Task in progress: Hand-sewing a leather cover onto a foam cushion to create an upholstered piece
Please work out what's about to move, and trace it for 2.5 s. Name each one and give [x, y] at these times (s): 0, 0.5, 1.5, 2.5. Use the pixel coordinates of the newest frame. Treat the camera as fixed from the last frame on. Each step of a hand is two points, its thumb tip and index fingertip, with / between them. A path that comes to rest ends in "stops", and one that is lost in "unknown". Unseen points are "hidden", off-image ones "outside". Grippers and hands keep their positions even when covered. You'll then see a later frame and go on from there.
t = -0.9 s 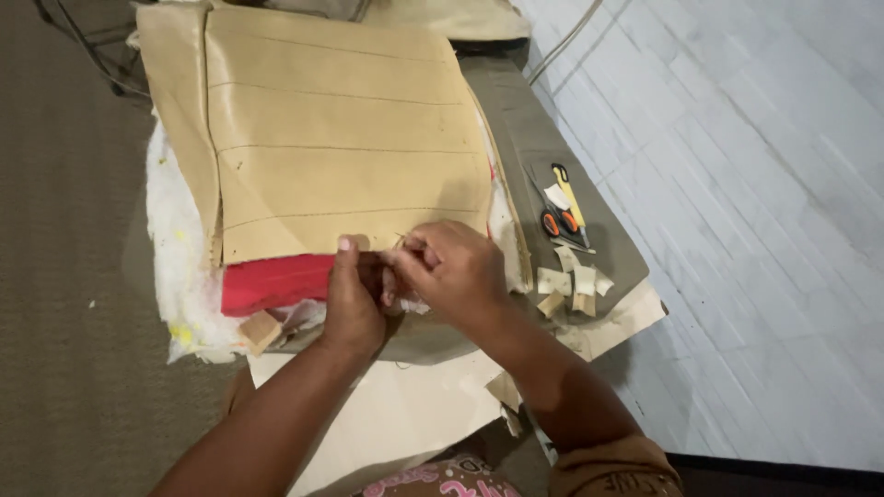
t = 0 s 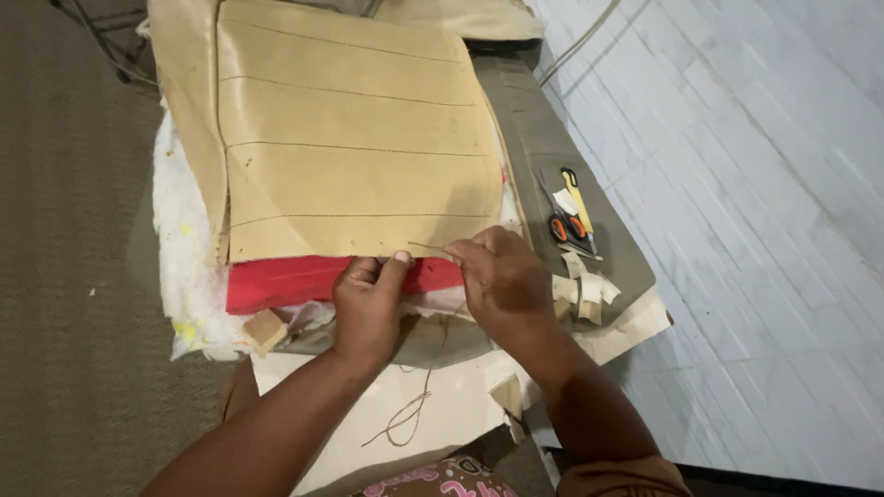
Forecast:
sewing needle with brown thread: [430, 247] [420, 249] [411, 247] [370, 393]
left hand: [400, 263]/[404, 274] [398, 256]/[403, 270] [370, 243]/[387, 269] [373, 242]/[377, 293]
right hand: [461, 255]/[451, 255] [444, 247]/[433, 251] [417, 241]/[410, 237] [370, 425]/[374, 439]

